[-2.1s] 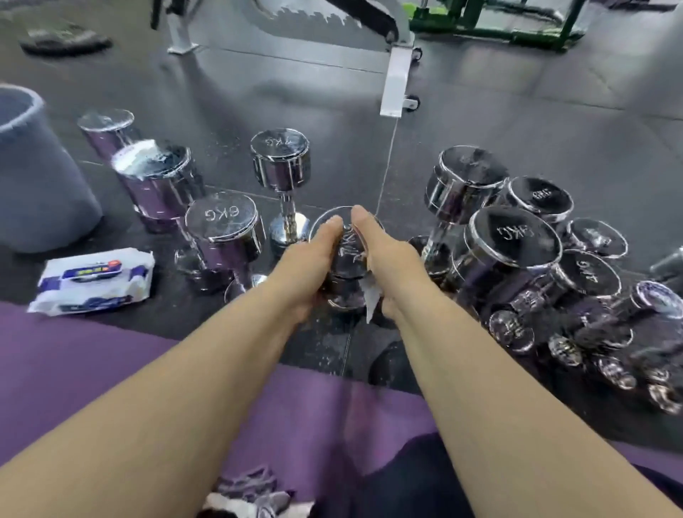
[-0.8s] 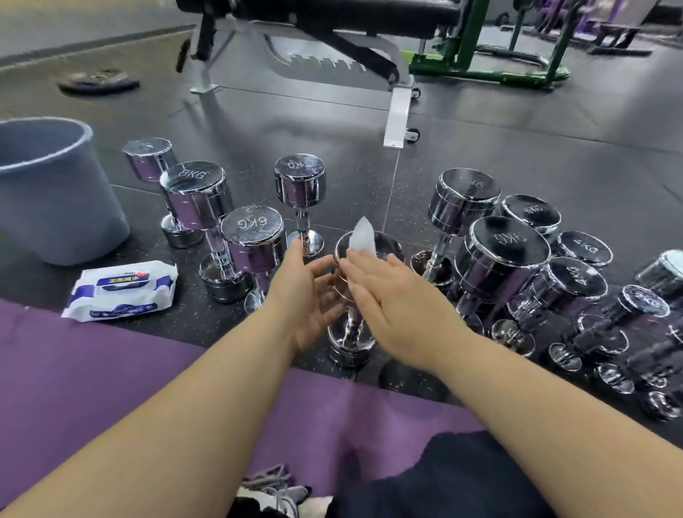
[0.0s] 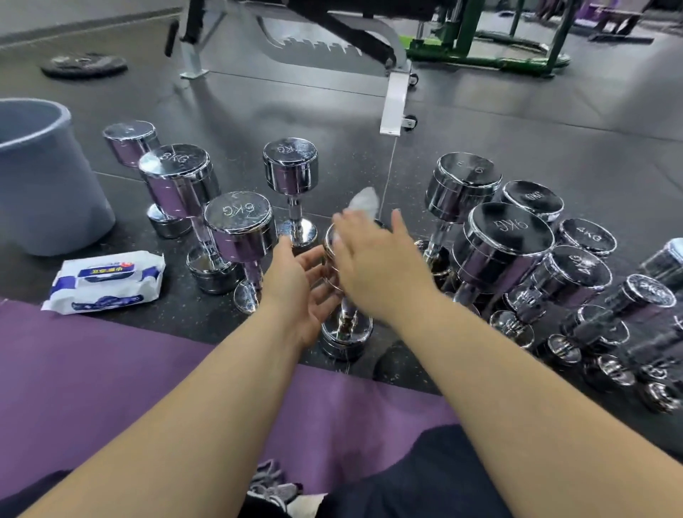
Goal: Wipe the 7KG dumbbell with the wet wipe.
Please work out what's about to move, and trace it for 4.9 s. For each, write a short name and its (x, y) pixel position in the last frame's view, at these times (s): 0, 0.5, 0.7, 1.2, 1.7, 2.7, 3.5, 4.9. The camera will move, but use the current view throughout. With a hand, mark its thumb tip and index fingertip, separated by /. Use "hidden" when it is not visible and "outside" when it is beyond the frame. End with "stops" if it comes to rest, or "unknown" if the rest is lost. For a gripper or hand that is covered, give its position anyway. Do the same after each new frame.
chrome 7KG dumbbell: (346, 299) (352, 284) (354, 285) (352, 285) (353, 289) (351, 284) stops
white wet wipe: (364, 203) (405, 233) (404, 247) (402, 281) hidden hidden (373, 297) (338, 220)
left hand: (292, 234)/(337, 247) (298, 234)/(334, 245) (304, 239)/(335, 248) (310, 238)/(341, 247) (297, 234)/(321, 233) (280, 234)/(317, 237) (319, 253)/(342, 256) (331, 213)/(357, 226)
right hand: (342, 232)/(337, 206) (387, 261)/(379, 247) (397, 238)/(374, 252) (378, 254)/(381, 246) (269, 193)/(280, 233) (367, 184)/(371, 213) (371, 300)/(374, 296) (396, 229)/(366, 240)

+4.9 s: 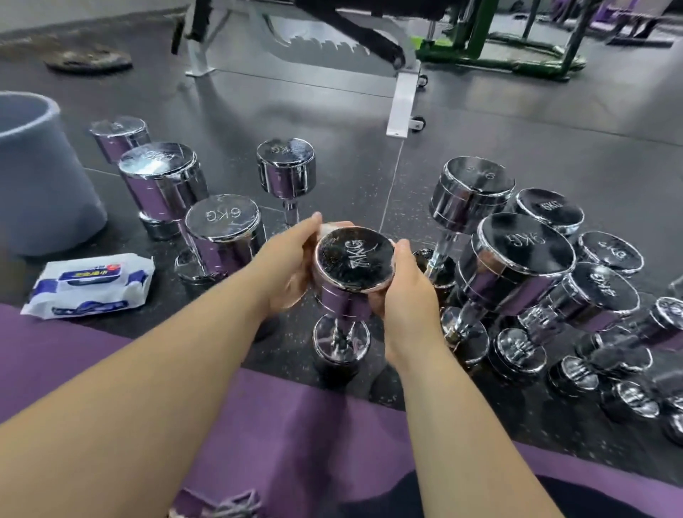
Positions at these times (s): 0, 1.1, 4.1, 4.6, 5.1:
white wet wipe: (333, 228) (323, 291) (406, 261) (376, 320) (387, 312)
left hand: (326, 220)/(353, 235) (323, 286)/(321, 290) (306, 278)/(315, 284) (301, 267)/(307, 278) (317, 285)/(333, 291)
right hand: (396, 240)/(364, 250) (400, 274)/(376, 266) (398, 263)/(385, 243) (365, 313)/(366, 288) (374, 319)/(378, 288)

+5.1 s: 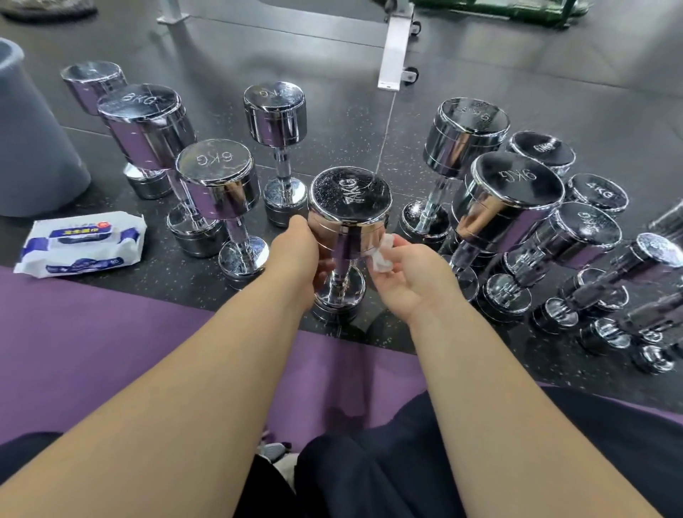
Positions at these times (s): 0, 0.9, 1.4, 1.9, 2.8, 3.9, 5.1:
chrome 7KG dumbbell: (345, 242) (344, 242) (344, 243) (346, 238) (357, 221) (344, 246) (344, 246)
white wet wipe: (382, 254) (379, 255) (378, 256) (349, 274) (369, 266) (351, 224) (348, 241)
left hand: (313, 231)/(329, 235) (317, 191)/(348, 212) (313, 201)/(332, 220) (325, 270)/(331, 261) (365, 226)/(354, 221) (350, 215)/(350, 217) (348, 237)/(342, 243)
right hand: (370, 261)/(373, 231) (399, 189)/(347, 208) (391, 231)/(363, 239) (346, 289)/(330, 287) (393, 170)/(361, 177) (364, 209)/(371, 202) (370, 242)/(367, 235)

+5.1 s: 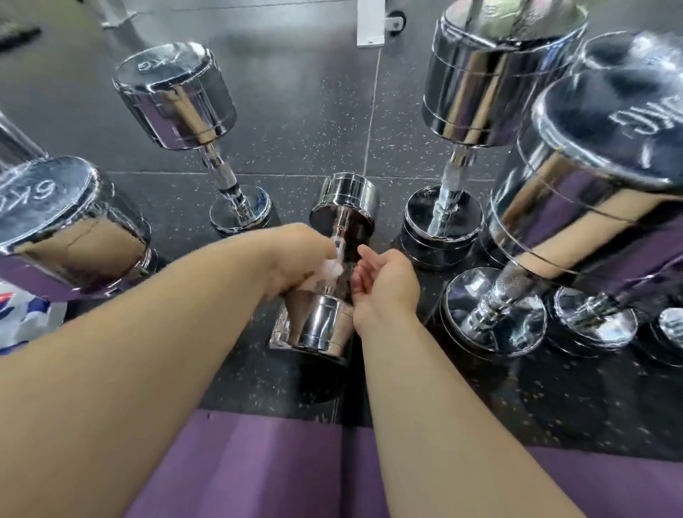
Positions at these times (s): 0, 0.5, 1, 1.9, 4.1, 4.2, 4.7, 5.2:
chrome 7KG dumbbell: (335, 267) (335, 267) (335, 267) (332, 271) (314, 262) (318, 271) (329, 263) (286, 288)
white wet wipe: (329, 269) (336, 257) (328, 264) (336, 266) (324, 305) (336, 307) (347, 311) (368, 317)
left hand: (329, 262)/(320, 274) (329, 272)/(305, 273) (315, 265)/(305, 279) (317, 265)/(323, 253) (261, 313)/(278, 322) (258, 349)/(280, 317) (307, 381)/(301, 298) (282, 285)/(299, 313)
right hand: (364, 261)/(357, 253) (366, 268)/(357, 252) (354, 258)/(347, 251) (342, 245)/(340, 247) (342, 334)/(334, 316) (331, 375)/(322, 314) (313, 385)/(329, 326) (274, 294)/(291, 302)

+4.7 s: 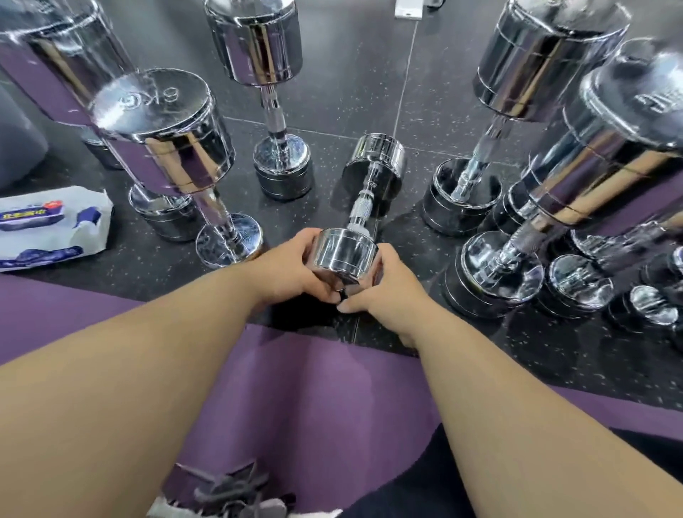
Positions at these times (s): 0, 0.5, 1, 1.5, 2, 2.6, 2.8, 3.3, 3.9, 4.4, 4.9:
chrome 7KG dumbbell: (361, 214) (356, 209) (338, 200) (325, 211) (320, 217) (331, 217) (335, 209) (326, 197) (339, 209) stops
white wet wipe: (392, 241) (429, 231) (389, 172) (307, 101) (244, 116) (288, 98) (365, 80) (420, 116) (371, 86) (405, 103) (268, 167)
left hand: (336, 307)/(334, 240) (383, 187)/(370, 225) (326, 100)/(342, 194) (215, 80)/(315, 136) (222, 100)/(298, 131) (234, 99)/(291, 139) (240, 103)/(295, 145) (250, 53)/(293, 144) (272, 49)/(312, 126) (389, 76)/(352, 114) (386, 65)/(325, 134)
right hand: (339, 312)/(357, 267) (362, 202)/(367, 214) (350, 93)/(347, 174) (342, 113)/(333, 65) (275, 149)/(253, 86) (339, 98)/(302, 68) (384, 80)/(370, 84) (364, 107)/(376, 98) (442, 11)/(354, 93) (497, 31)/(374, 88) (503, 61)/(400, 85)

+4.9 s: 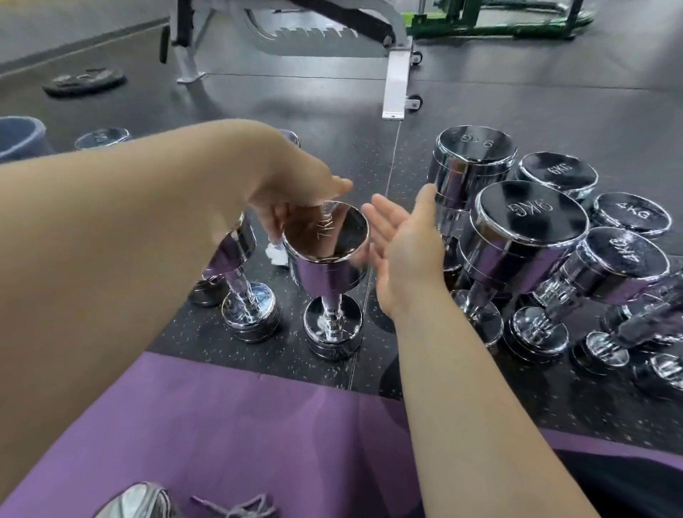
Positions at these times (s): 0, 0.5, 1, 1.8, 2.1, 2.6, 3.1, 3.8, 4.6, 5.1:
white wet wipe: (277, 253) (304, 206) (299, 199) (268, 233) (288, 256) (296, 274) (288, 276) (327, 296) (328, 287) (310, 282)
left hand: (354, 186)/(316, 229) (287, 201)/(287, 218) (330, 198)/(333, 206) (289, 244)/(305, 253) (289, 272)/(310, 280) (281, 273)/(288, 265) (302, 279)/(303, 253) (306, 302)/(312, 275) (299, 270)/(308, 264) (306, 269)/(311, 266)
right hand: (424, 185)/(365, 196) (400, 184)/(346, 202) (397, 190)/(358, 208) (390, 201)/(341, 217) (385, 205)/(343, 223) (356, 268)/(357, 259) (366, 262)/(357, 266) (328, 308)/(321, 286) (317, 297)/(315, 292) (292, 292)/(296, 281)

